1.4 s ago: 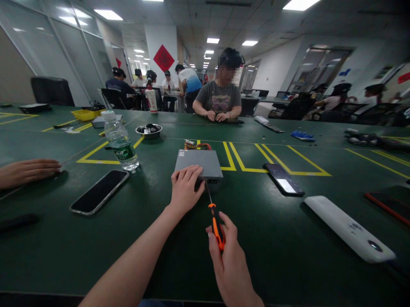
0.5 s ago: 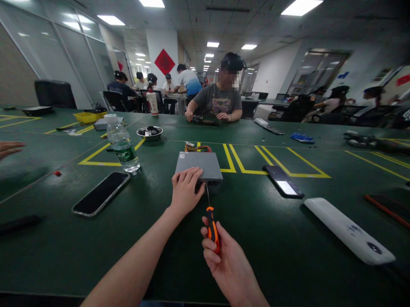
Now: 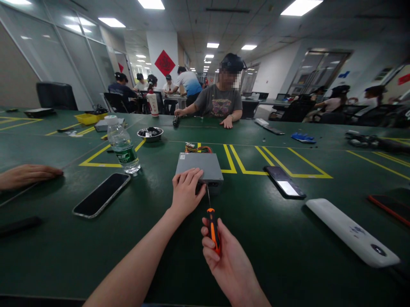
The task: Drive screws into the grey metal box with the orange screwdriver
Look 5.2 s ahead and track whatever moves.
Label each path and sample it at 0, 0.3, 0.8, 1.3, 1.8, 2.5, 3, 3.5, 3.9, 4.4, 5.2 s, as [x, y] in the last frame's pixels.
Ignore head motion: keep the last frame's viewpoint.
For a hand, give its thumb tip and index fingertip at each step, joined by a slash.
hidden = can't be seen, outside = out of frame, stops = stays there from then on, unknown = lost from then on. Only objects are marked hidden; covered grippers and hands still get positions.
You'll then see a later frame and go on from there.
right hand: [216, 220]/[206, 220] [211, 220]/[208, 224] [210, 216]/[207, 224] [207, 216]/[207, 224] [211, 215]/[210, 222] [215, 215]/[206, 219] [215, 215]/[204, 217] [216, 214]/[207, 220] [214, 218]/[214, 222] [214, 214]/[214, 219] [213, 214]/[205, 217]

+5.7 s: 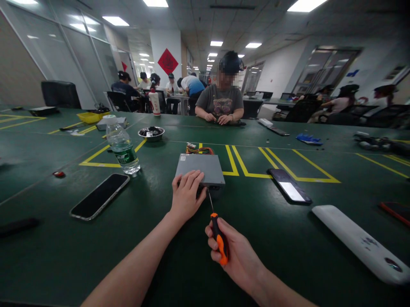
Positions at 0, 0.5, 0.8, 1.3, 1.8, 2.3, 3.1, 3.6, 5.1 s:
orange and black screwdriver: [216, 225] [223, 222] [223, 222] [223, 223] [222, 224] [217, 226] [226, 222] [241, 223] [232, 229]
left hand: [204, 188]/[206, 175] [202, 189]/[207, 177] [205, 190]/[207, 178] [204, 188]/[207, 179] [204, 189]/[207, 179] [204, 189]/[207, 179] [205, 188]/[207, 179] [205, 189]/[207, 179] [206, 192]/[213, 180]
right hand: [216, 218]/[213, 224] [219, 242]/[225, 220] [219, 242]/[216, 225] [220, 241]/[218, 226] [218, 241]/[217, 229] [212, 241]/[213, 224] [224, 235]/[227, 229] [240, 235]/[243, 228] [226, 242]/[231, 229]

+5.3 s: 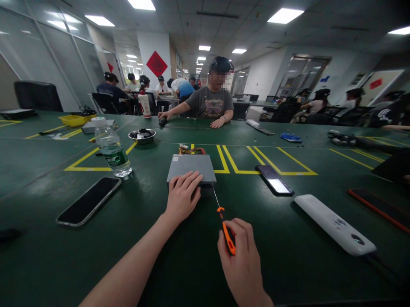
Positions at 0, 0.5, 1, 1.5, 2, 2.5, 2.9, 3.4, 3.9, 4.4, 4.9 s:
right hand: [223, 233]/[225, 222] [223, 234]/[225, 219] [222, 232]/[225, 219] [218, 235]/[224, 219] [224, 236]/[228, 218] [231, 234]/[233, 218] [228, 234]/[230, 218] [224, 236]/[227, 216] stops

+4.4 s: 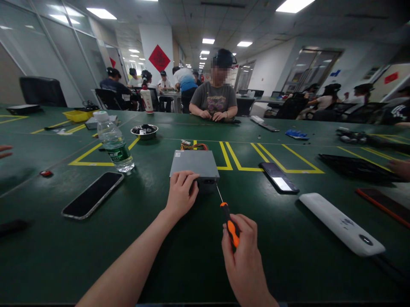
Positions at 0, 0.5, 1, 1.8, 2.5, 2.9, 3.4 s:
orange and black screwdriver: [227, 215] [226, 216] [228, 217] [227, 217] [221, 219] [210, 218] [212, 216]
right hand: [226, 231]/[230, 215] [225, 226]/[227, 215] [223, 224]/[230, 219] [227, 215]/[225, 218] [222, 216]/[215, 217] [212, 214]/[204, 216] [212, 215]/[209, 214]

